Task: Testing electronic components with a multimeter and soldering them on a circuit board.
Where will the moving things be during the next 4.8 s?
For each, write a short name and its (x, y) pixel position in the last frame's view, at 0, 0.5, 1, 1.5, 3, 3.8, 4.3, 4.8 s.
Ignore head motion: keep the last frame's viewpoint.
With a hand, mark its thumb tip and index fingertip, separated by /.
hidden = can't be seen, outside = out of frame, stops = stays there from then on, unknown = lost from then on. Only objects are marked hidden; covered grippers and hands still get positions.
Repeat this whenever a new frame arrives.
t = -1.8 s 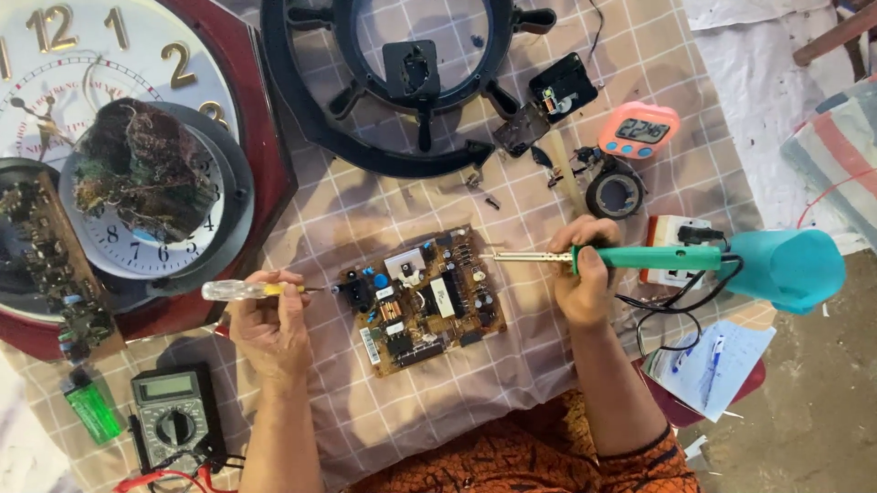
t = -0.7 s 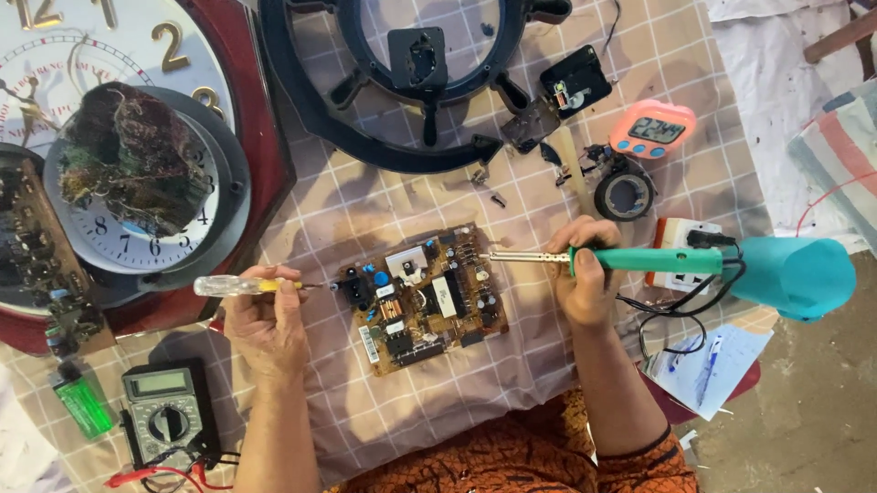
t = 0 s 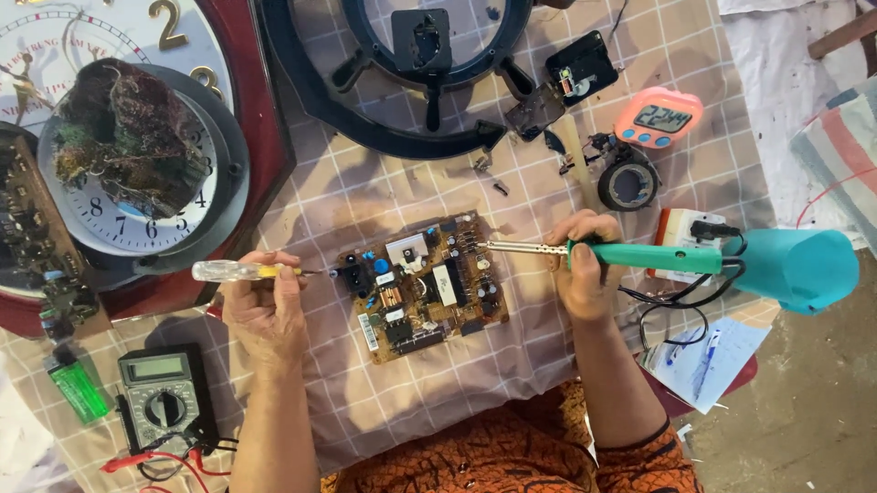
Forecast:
green soldering iron: (611, 255) (610, 256) (631, 250) (621, 250) (632, 259) (624, 259) stops
right hand: (583, 245)/(579, 240) (580, 246)/(577, 244) (614, 239)/(603, 239) (602, 238)/(593, 240) (610, 248)/(603, 249) (603, 251)/(596, 254) stops

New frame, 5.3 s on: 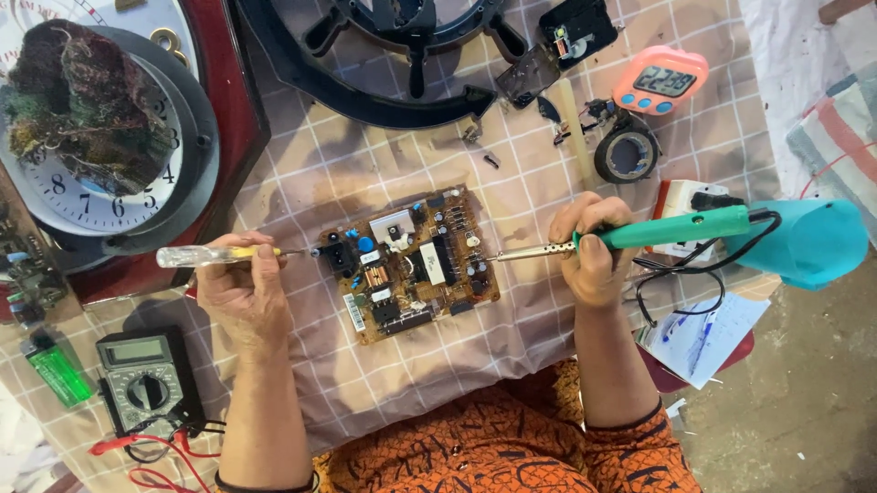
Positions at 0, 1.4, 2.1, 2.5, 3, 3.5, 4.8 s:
green soldering iron: (619, 237) (638, 295) (638, 287) (639, 288) (631, 292) (625, 298) (621, 288)
right hand: (588, 236)/(587, 237) (600, 286)/(601, 284) (614, 280)/(611, 279) (613, 280)/(611, 279) (609, 283)/(607, 286) (598, 292)/(595, 289) (601, 284)/(598, 283)

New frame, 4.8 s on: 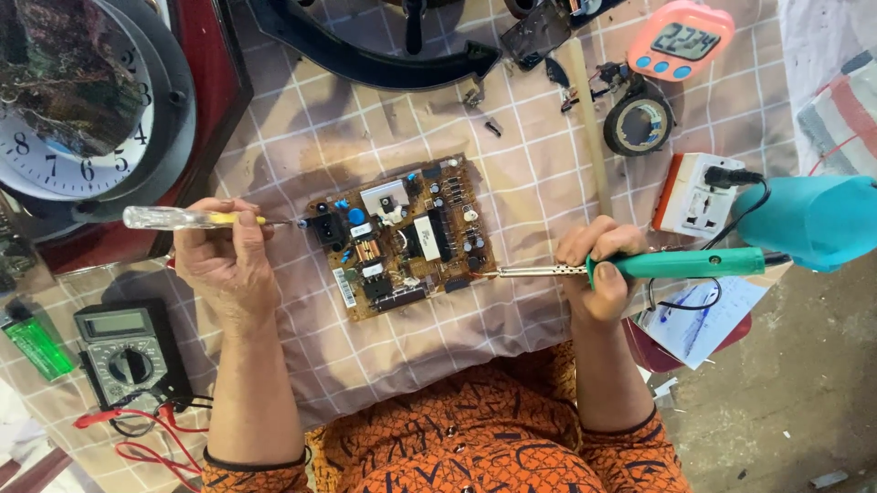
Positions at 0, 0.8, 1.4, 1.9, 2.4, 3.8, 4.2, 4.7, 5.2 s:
green soldering iron: (628, 267) (627, 264) (622, 270) (614, 268) (615, 267) (576, 280) (573, 286) (576, 277) (578, 272)
right hand: (606, 262)/(603, 261) (605, 259)/(602, 260) (601, 267)/(597, 266) (587, 271)/(582, 264) (585, 271)/(580, 263) (540, 285)/(546, 273) (539, 294)/(546, 288) (547, 284)/(547, 271) (550, 280)/(552, 263)

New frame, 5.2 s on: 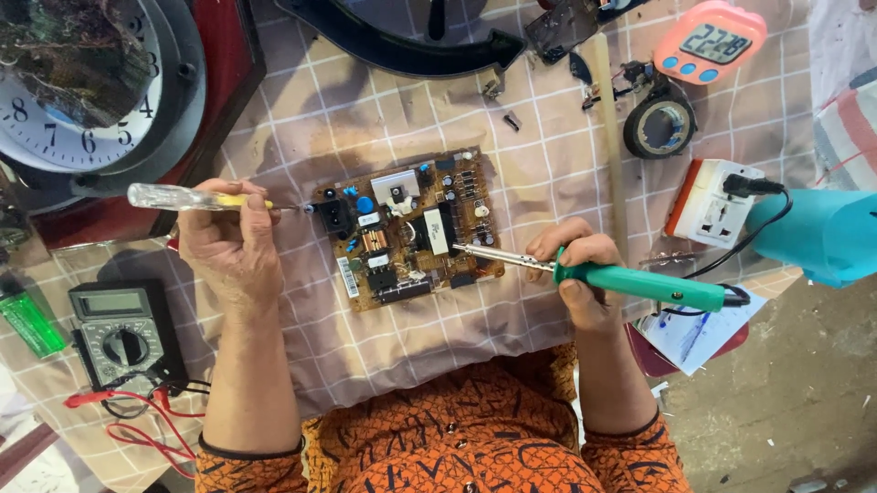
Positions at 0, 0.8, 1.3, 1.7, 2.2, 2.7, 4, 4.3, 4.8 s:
green soldering iron: (595, 275) (604, 264) (598, 272) (595, 265) (600, 256) (618, 254) (548, 245) (542, 237) (544, 233)
right hand: (566, 283)/(568, 265) (588, 270)/(586, 254) (569, 272)/(571, 256) (567, 273)/(578, 247) (569, 268)/(588, 232) (604, 261)/(618, 235) (525, 250)/(536, 230) (524, 242)/(531, 220) (525, 234)/(534, 215)

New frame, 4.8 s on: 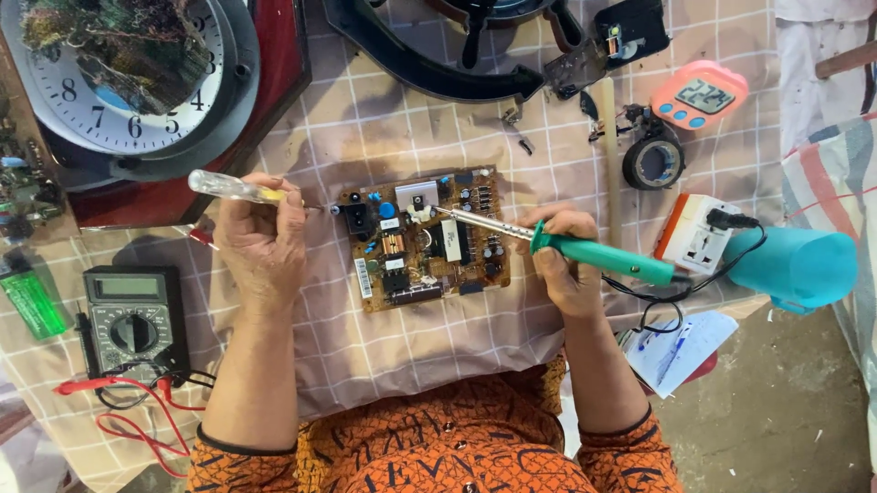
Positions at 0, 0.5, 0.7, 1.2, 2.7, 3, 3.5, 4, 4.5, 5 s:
green soldering iron: (562, 245) (558, 254) (554, 259) (605, 238) (641, 197) stops
clear-handled tester screwdriver: (251, 193) (252, 193) (251, 192) (253, 193) (315, 234) (282, 216) (307, 218) (321, 197) (332, 201) (328, 213)
left hand: (292, 187)/(276, 182) (291, 187)/(276, 182) (294, 189)/(277, 182) (291, 190)/(278, 184) (342, 224)/(329, 217) (317, 212)/(303, 202) (339, 214)/(319, 210) (356, 208)/(318, 216) (361, 215)/(326, 230) (319, 239)/(313, 242)
right hand: (543, 246)/(550, 230) (534, 252)/(543, 242) (531, 256)/(542, 249) (593, 234)/(601, 221) (523, 252)/(515, 250) (521, 254)/(512, 255) (521, 255)/(512, 255) (522, 259)/(510, 260) (338, 266)/(313, 205) (301, 235)/(290, 227)

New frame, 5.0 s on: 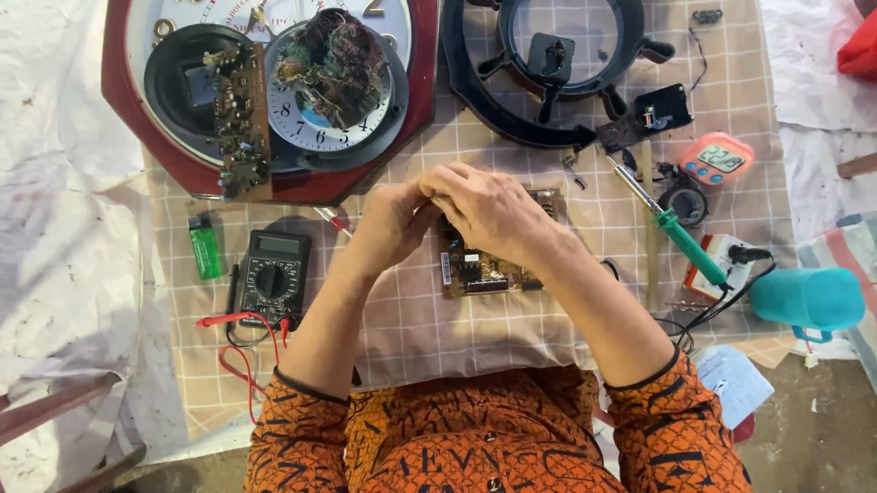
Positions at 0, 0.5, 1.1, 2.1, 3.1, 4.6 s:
clear-handled tester screwdriver: (448, 193) (451, 196) (432, 184) (441, 182) (473, 189) (452, 179)
left hand: (439, 209)/(438, 208) (462, 209)/(464, 196) (459, 193)/(441, 183) (480, 181)/(462, 174) (483, 196)/(476, 184) (475, 181)/(469, 162)
right hand: (438, 198)/(431, 191) (538, 182)/(523, 164) (528, 229)/(525, 204) (517, 281)/(515, 256) (549, 276)/(546, 250) (532, 285)/(527, 261)

